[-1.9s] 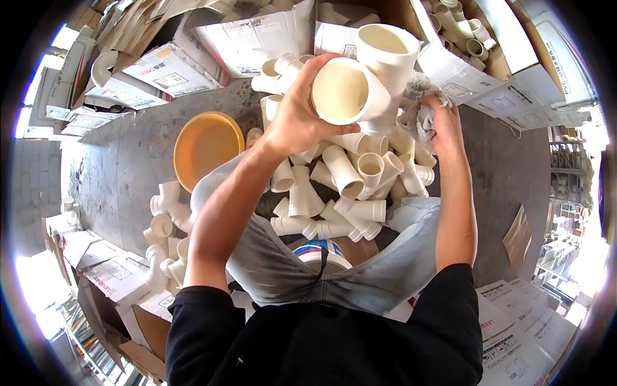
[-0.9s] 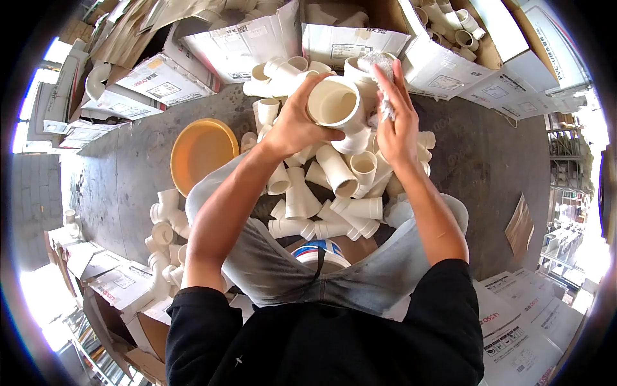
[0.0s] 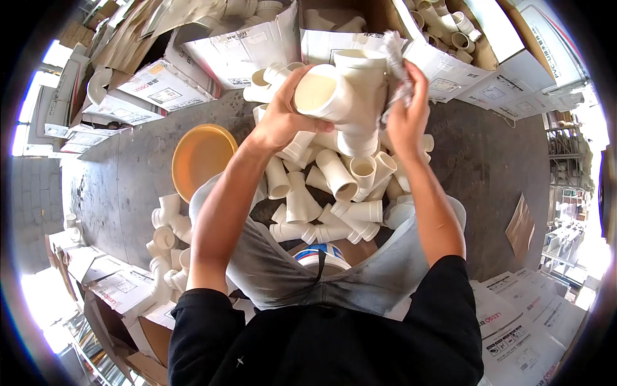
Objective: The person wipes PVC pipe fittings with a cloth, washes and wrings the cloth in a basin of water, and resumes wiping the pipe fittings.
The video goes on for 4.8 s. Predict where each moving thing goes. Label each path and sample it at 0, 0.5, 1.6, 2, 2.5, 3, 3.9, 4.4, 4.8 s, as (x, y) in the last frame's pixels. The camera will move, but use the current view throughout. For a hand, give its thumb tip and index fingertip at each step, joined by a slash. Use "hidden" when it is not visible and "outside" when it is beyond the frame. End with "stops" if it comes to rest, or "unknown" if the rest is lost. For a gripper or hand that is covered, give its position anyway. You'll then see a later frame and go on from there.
white PVC Y-shaped pipe fitting: (347, 98) (349, 90) (333, 94) (344, 104) (349, 105) (348, 112) (351, 121) (333, 88) (339, 100)
grey-white wiping cloth: (395, 75) (399, 97) (377, 122) (401, 99) (382, 119) (380, 103) (400, 113) (372, 145) (376, 98)
left hand: (328, 130)/(326, 70) (335, 133)/(331, 73) (344, 136)/(353, 85) (356, 128)/(337, 80) (354, 133)/(346, 80) (353, 140)/(344, 90) (356, 152)/(348, 100) (341, 133)/(346, 90) (317, 85)/(293, 68)
right hand: (401, 93)/(400, 64) (418, 78)/(413, 68) (361, 104)/(367, 92) (409, 87)/(410, 78) (374, 100)/(371, 95) (386, 97)/(375, 84) (409, 84)/(400, 82) (357, 113)/(362, 125) (376, 108)/(381, 106)

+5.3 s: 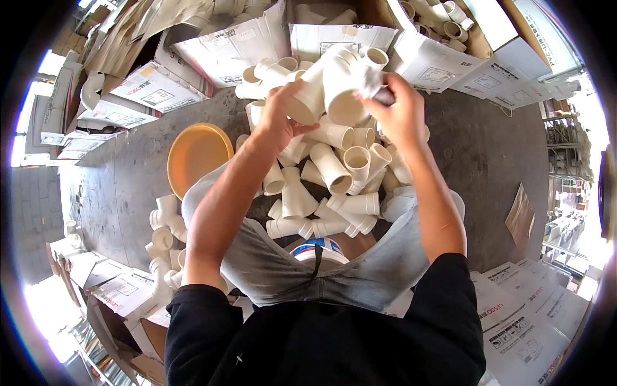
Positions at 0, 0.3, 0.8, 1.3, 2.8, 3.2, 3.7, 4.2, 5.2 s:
white PVC Y-shaped pipe fitting: (328, 85) (309, 69) (296, 61) (298, 61) (288, 56) (289, 58) (292, 60) (293, 60) (314, 56)
grey-white wiping cloth: (372, 82) (382, 101) (384, 80) (409, 97) (368, 80) (376, 124) (394, 134) (374, 102) (349, 112)
left hand: (300, 81)/(303, 90) (276, 70)/(291, 78) (262, 67)/(278, 75) (264, 68)/(279, 74) (251, 66)/(269, 71) (252, 67)/(271, 73) (257, 67)/(275, 74) (258, 67)/(275, 75) (293, 77)/(274, 76)
right hand: (360, 96)/(372, 84) (406, 80)/(394, 77) (408, 71)/(391, 69) (452, 76)/(385, 51) (392, 89)/(377, 68) (373, 116)/(388, 108) (397, 126)/(400, 118) (388, 101)/(388, 91) (344, 103)/(339, 87)

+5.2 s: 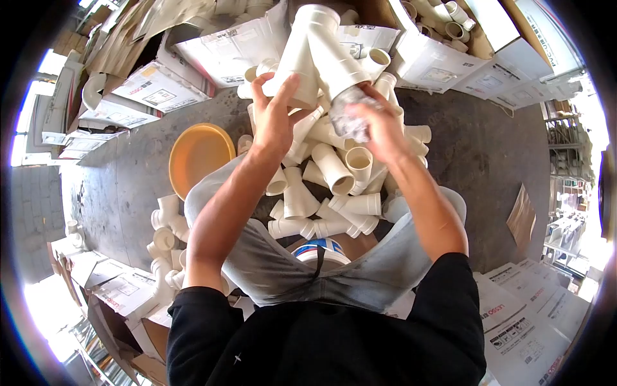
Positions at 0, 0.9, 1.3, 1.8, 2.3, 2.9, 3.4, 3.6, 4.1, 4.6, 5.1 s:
white PVC Y-shaped pipe fitting: (316, 56) (332, 81) (333, 66) (346, 80) (333, 62) (358, 88) (357, 80) (349, 83) (342, 100) (350, 122) (354, 96)
grey-white wiping cloth: (352, 113) (387, 101) (408, 89) (386, 68) (387, 110) (452, 68) (339, 103) (439, 89) (366, 92) (362, 92) (347, 100)
left hand: (295, 78)/(276, 76) (290, 75)/(283, 70) (294, 75)/(278, 69) (315, 84)/(321, 93) (313, 88)/(288, 75) (336, 107)/(306, 81) (326, 108)/(297, 80) (329, 105)/(295, 79) (347, 123)/(320, 78) (341, 141)/(355, 107) (346, 141)/(360, 144)
right hand: (347, 104)/(341, 87) (356, 114)/(369, 104) (429, 72)/(414, 70) (387, 89)/(383, 60) (413, 92)/(391, 72) (452, 69)/(466, 61) (343, 121)/(326, 103) (450, 86)/(424, 60) (388, 86)/(379, 67) (375, 89)/(372, 74) (362, 105)/(354, 92)

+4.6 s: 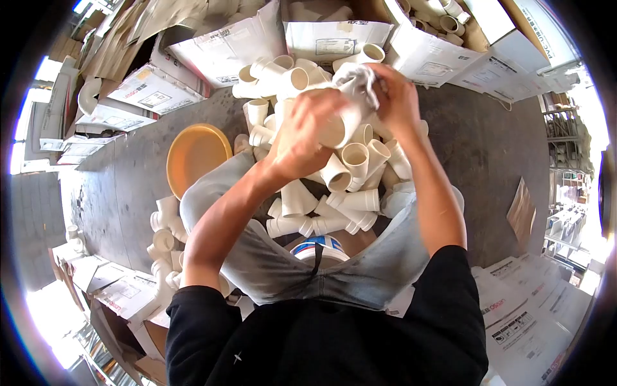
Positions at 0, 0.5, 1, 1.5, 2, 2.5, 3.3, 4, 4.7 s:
white PVC Y-shaped pipe fitting: (342, 118) (345, 91) (348, 98) (347, 83) (317, 55) (324, 67) (328, 62) outside (314, 29)
grey-white wiping cloth: (355, 87) (339, 96) (327, 78) (323, 87) (334, 83) (302, 104) (316, 99) (350, 53) (359, 14)
left hand: (334, 137)/(346, 102) (339, 137)/(353, 140) (338, 122)/(321, 82) (297, 85)/(302, 90) (274, 75)/(296, 81) (277, 92)/(301, 85) (290, 90)/(300, 87) outside (316, 24)/(306, 29)
right hand: (368, 84)/(365, 69) (353, 100)/(345, 87) (343, 97)/(340, 81) (326, 109)/(316, 99) (325, 103)/(331, 90) (321, 117)/(317, 101) (338, 103)/(330, 91) (363, 53)/(360, 50) (369, 15)/(367, 14)

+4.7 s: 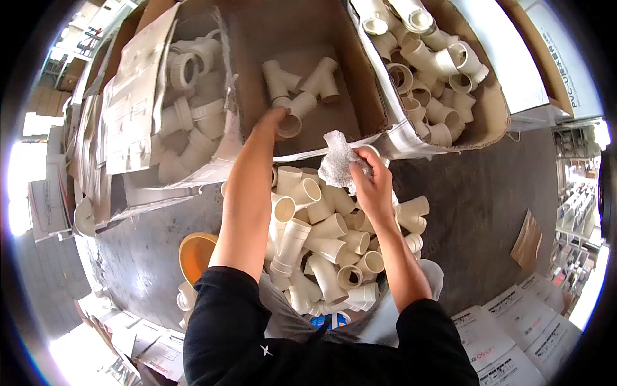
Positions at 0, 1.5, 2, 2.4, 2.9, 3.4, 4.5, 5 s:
grey-white wiping cloth: (340, 161) (338, 306) (352, 286) (381, 300) (410, 337) (450, 322) (417, 332) (414, 328)
white PVC Y-shaped pipe fitting: (290, 246) (291, 247) (323, 273) (364, 295) (417, 320) (421, 329) (422, 309) (419, 304)
left hand: (293, 107)/(284, 110) (296, 267)/(270, 245) (315, 283)/(300, 262) (351, 299)/(350, 283) (389, 319)/(408, 312) (402, 327)/(410, 323) (390, 312)/(404, 299) (390, 310)/(402, 291)
right hand: (354, 163)/(353, 154) (345, 310)/(347, 298) (351, 295)/(363, 278) (371, 314)/(382, 300) (382, 345)/(403, 335) (426, 331)/(451, 313) (388, 346)/(416, 323) (387, 342)/(414, 318)

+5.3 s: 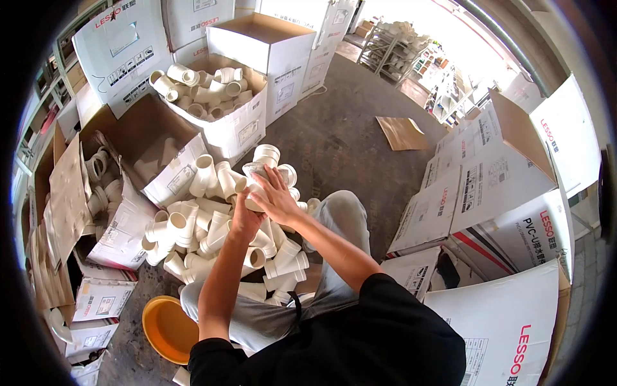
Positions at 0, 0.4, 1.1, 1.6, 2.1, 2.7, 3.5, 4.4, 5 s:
grey-white wiping cloth: (257, 174) (254, 174) (263, 161) (240, 174) (191, 216) (211, 180) (217, 218) (229, 164) (199, 216)
white PVC Y-shaped pipe fitting: (265, 177) (259, 180) (256, 182) (238, 187) (199, 207) (201, 212) (192, 201) (195, 205) (203, 193)
left hand: (245, 189)/(255, 186) (242, 193)/(252, 189) (240, 193)/(253, 192) (222, 201)/(235, 194) (188, 228)/(200, 216) (201, 228)/(192, 222) (203, 221)/(183, 214) (182, 224)/(198, 218) (187, 223)/(200, 212)
right hand: (252, 196)/(255, 173) (249, 199)/(252, 178) (255, 180)/(260, 158) (238, 195)/(243, 171) (206, 243)/(194, 214) (219, 177)/(214, 178) (206, 202)/(212, 208) (229, 164)/(230, 161) (210, 222)/(198, 208)

